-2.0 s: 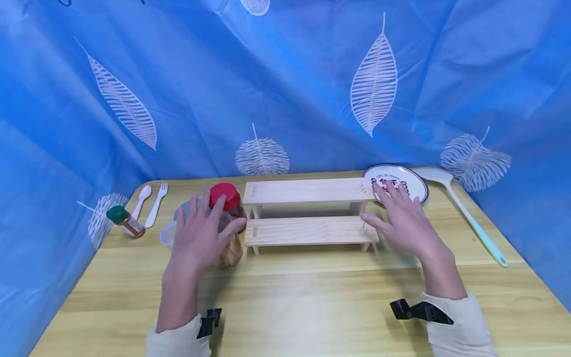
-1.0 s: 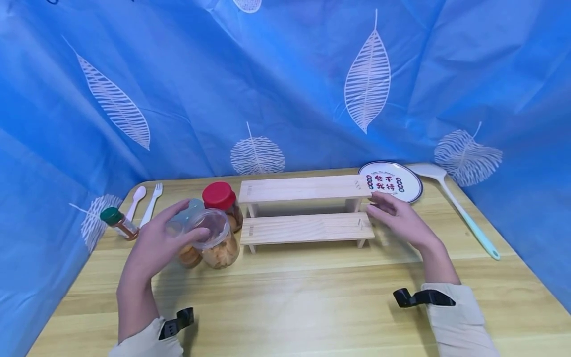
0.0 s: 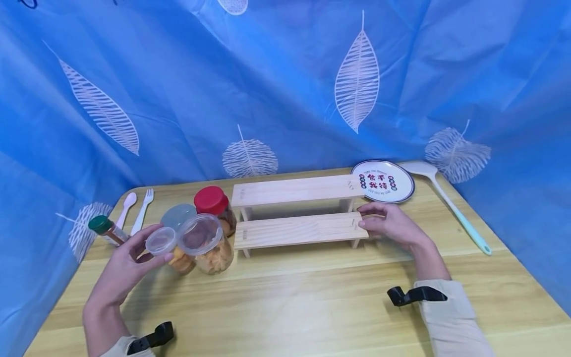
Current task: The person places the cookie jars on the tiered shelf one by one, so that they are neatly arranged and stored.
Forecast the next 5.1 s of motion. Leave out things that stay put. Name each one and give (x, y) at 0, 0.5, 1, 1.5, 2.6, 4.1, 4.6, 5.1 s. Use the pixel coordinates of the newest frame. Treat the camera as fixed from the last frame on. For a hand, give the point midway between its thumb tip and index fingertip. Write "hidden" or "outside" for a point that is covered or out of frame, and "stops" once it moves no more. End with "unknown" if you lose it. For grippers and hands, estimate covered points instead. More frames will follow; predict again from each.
narrow clear cookie jar with translucent lid: (170, 250) (162, 244) (149, 226) (162, 212) (274, 175) (331, 165) stops
left hand: (162, 240) (149, 237) (134, 216) (158, 202) (277, 165) (332, 161) (328, 158) (287, 160)

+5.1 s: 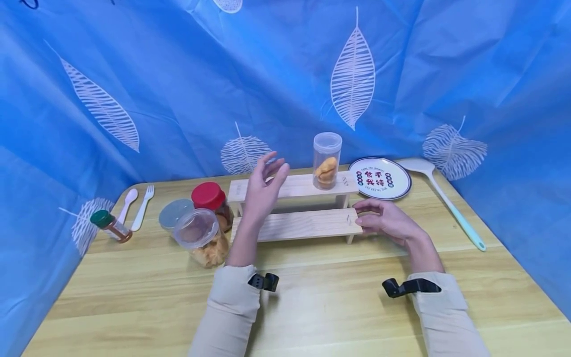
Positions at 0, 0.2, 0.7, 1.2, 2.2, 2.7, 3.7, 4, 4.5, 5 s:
wide clear cookie jar with clear lid: (203, 239) (203, 239) (203, 239) (203, 239) (203, 240) (200, 241) (199, 222) (206, 208) (230, 188) (244, 183)
left hand: (282, 157) (261, 160) (192, 181) (171, 227) (188, 234) (188, 235) (185, 215) (191, 199) (218, 178) (235, 171)

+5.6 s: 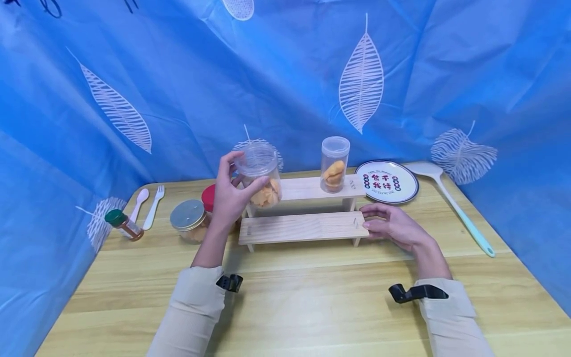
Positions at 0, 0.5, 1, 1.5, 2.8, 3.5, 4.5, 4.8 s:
cookie jar with red lid: (215, 206) (215, 206) (215, 206) (215, 206) (222, 211) (219, 210) (229, 220) (243, 217)
left hand: (253, 164) (257, 160) (258, 157) (247, 164) (214, 194) (212, 192) (221, 202) (235, 202)

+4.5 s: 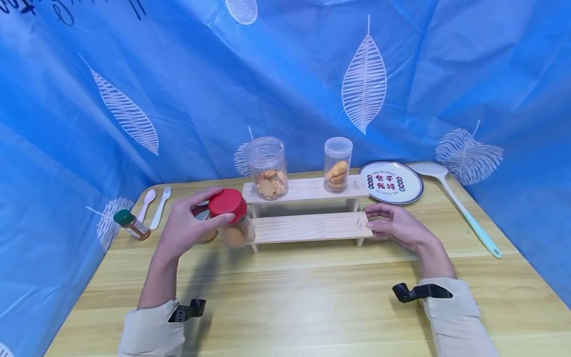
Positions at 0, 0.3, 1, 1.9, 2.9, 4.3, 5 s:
cookie jar with red lid: (232, 217) (245, 215) (264, 214) (299, 214) (316, 212) (338, 208) (342, 208)
left hand: (225, 202) (239, 201) (260, 201) (299, 201) (316, 198) (330, 199) (285, 202)

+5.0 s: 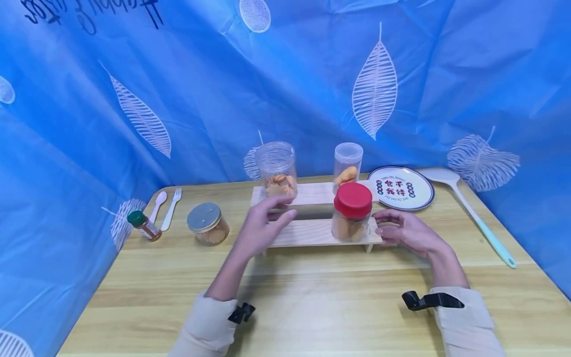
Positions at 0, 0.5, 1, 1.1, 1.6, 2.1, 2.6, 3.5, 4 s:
short cookie jar with metal lid: (208, 224) (208, 224) (210, 224) (210, 224) (209, 224) (208, 224) (210, 225) (234, 219) (247, 225)
left hand: (295, 206) (222, 200) (213, 211) (212, 212) (206, 218) (201, 218) (203, 216) (229, 210) (243, 216)

